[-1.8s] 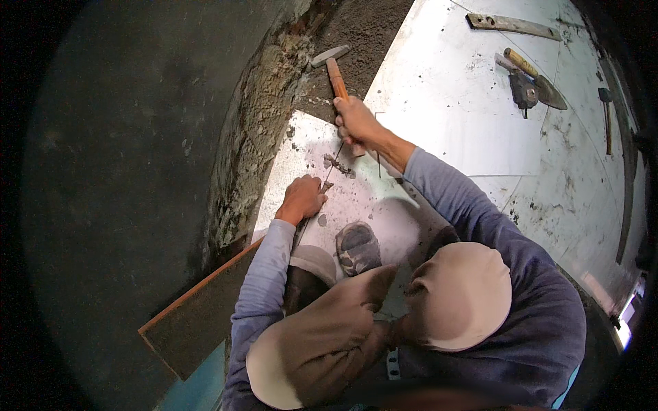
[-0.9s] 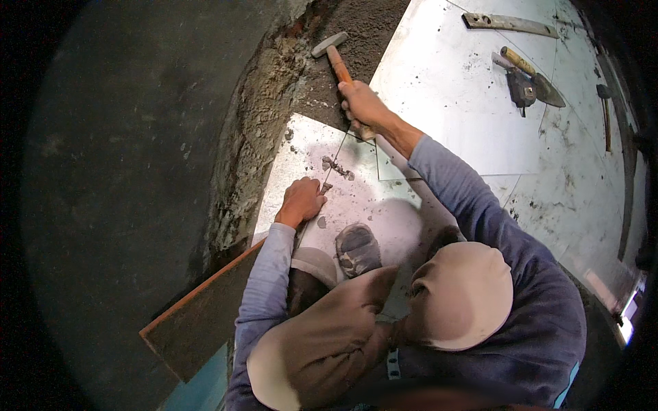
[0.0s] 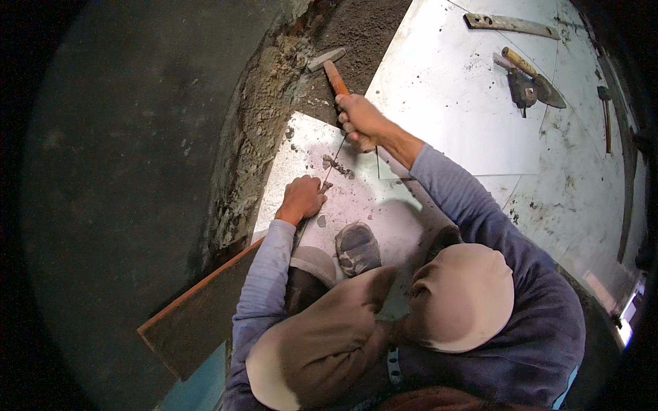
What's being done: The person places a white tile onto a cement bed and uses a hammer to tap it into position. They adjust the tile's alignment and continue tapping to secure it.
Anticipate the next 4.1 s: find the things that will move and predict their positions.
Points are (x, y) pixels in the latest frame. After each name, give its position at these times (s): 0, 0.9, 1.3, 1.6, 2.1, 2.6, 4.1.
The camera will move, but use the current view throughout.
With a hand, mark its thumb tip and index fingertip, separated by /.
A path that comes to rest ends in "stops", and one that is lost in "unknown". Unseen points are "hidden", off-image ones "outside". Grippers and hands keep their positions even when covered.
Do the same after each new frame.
wooden-handled steel hammer: (340, 88) (342, 89) (342, 100) (335, 104) (346, 100) (401, 102) (359, 131)
metal chisel: (309, 209) (310, 208) (307, 207) (307, 205) (307, 204) (317, 122) (306, 99)
left hand: (325, 197)/(313, 193) (325, 197)/(316, 191) (316, 192)/(314, 184) (315, 190)/(312, 183) (315, 190)/(312, 182) (328, 133)/(336, 121) (318, 102)/(314, 93)
right hand: (334, 98)/(340, 109) (333, 100)/(339, 113) (333, 111)/(338, 124) (336, 112)/(337, 131) (333, 114)/(338, 125) (400, 112)/(404, 129) (379, 155)/(394, 150)

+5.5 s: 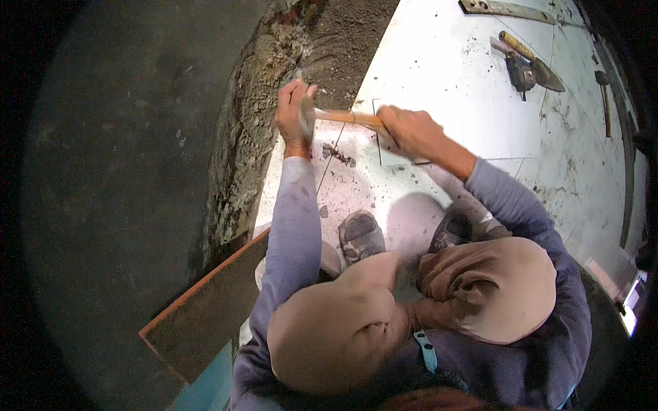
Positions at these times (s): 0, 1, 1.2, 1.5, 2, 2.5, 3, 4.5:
wooden-handled steel hammer: (356, 118) (358, 122) (359, 123) (366, 132) (363, 120) (369, 111) (373, 109) (414, 89)
metal chisel: (302, 87) (302, 86) (302, 87) (305, 86) (304, 83) (307, 76) (309, 71) (329, 64)
left hand: (312, 89)/(304, 81) (313, 90)/(303, 82) (312, 91)/(303, 83) (315, 90)/(308, 81) (314, 86)/(308, 79) (318, 80)/(313, 73) (317, 83)/(311, 72) (337, 74)/(341, 64)
right hand: (377, 136)/(387, 126) (379, 139)/(391, 128) (377, 133)/(390, 123) (379, 139)/(391, 128) (380, 127)/(393, 118) (389, 129)/(402, 120) (390, 121)/(402, 113) (410, 108)/(411, 120)

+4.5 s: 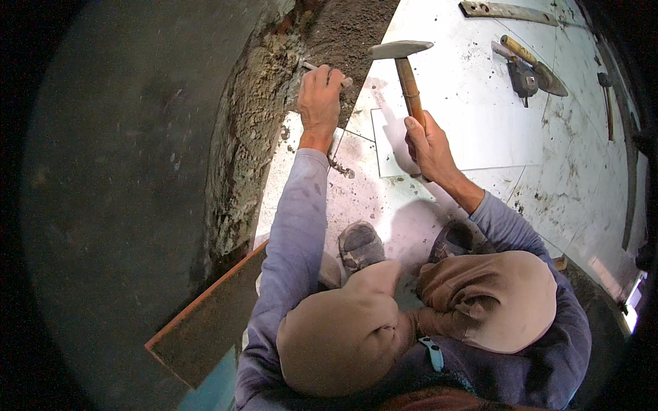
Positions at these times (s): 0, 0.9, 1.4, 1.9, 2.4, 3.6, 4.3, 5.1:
wooden-handled steel hammer: (412, 99) (405, 106) (402, 108) (415, 93) (419, 97) (420, 89) (404, 102) (404, 115)
metal chisel: (326, 73) (337, 62) (337, 61) (335, 55) (334, 63) (333, 60) (331, 61) (329, 66)
left hand: (334, 83)/(339, 73) (358, 64)/(359, 61) (359, 63)/(360, 60) (350, 56)/(353, 52) (348, 69)/(353, 62) (347, 66)/(349, 59) (345, 68)/(347, 60) (341, 75)/(344, 67)
right hand: (408, 119)/(410, 131) (405, 113)/(401, 132) (397, 112)/(395, 130) (402, 99)/(401, 118) (411, 108)/(408, 125) (415, 104)/(416, 121) (400, 118)/(406, 128) (391, 130)/(397, 133)

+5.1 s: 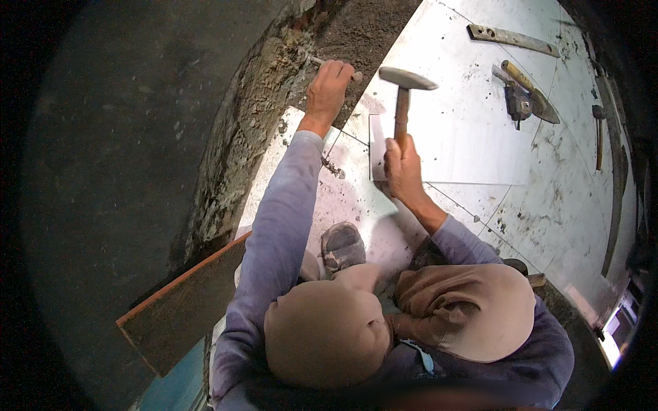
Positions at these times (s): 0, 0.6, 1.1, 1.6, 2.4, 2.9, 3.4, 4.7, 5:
wooden-handled steel hammer: (401, 123) (397, 120) (394, 123) (398, 126) (389, 127) (388, 127) (390, 120) (404, 115) (405, 116)

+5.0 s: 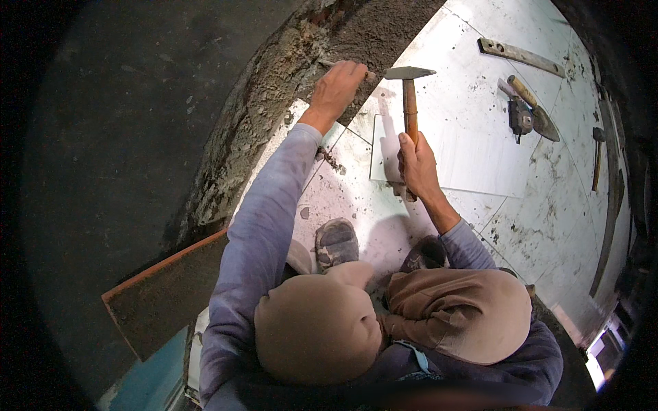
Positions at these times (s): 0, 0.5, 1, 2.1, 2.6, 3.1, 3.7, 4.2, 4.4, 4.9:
wooden-handled steel hammer: (410, 119) (408, 114) (405, 113) (425, 112) (414, 120) (385, 128) (389, 127) (380, 123) (376, 123) (381, 118)
metal chisel: (347, 69) (351, 65) (352, 62) (343, 77) (333, 84) (328, 83) (324, 81) (318, 82) stops
left hand: (356, 78)/(361, 71) (367, 72)/(370, 66) (368, 68)/(369, 64) (352, 87)/(356, 83) (340, 95)/(347, 86) (336, 91)/(343, 83) (327, 87)/(336, 75) stops
right hand: (402, 134)/(403, 147) (401, 121)/(395, 136) (397, 119)/(396, 136) (419, 122)/(418, 138) (403, 136)/(403, 147) (382, 147)/(390, 149) (380, 145)/(390, 145) (377, 144)/(388, 143) (375, 146)/(387, 144) (382, 140)/(394, 140)

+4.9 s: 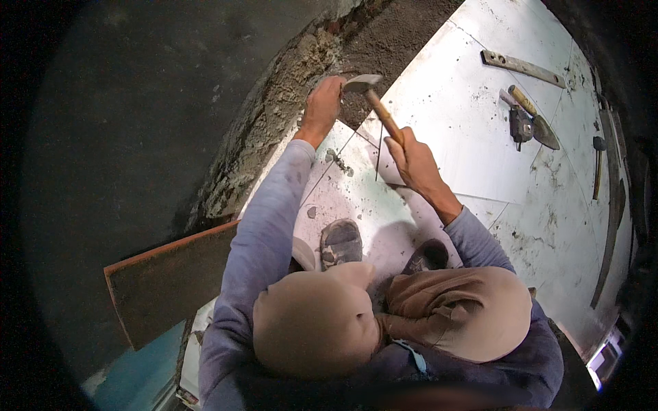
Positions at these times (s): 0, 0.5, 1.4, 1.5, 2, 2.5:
wooden-handled steel hammer: (389, 122) (358, 197) (356, 202) stops
metal chisel: (329, 84) (308, 154) (290, 171) (289, 170) (278, 187) (275, 179)
left hand: (337, 92)/(346, 82) (320, 144)/(313, 141) (301, 159)/(296, 158) (300, 159)/(294, 158) (289, 172)/(286, 164) (292, 172)/(285, 165)
right hand: (388, 143)/(400, 144) (364, 206)/(372, 197) (339, 90)/(347, 67) (323, 109)/(328, 81) (345, 139)/(341, 131) (387, 194)/(386, 189)

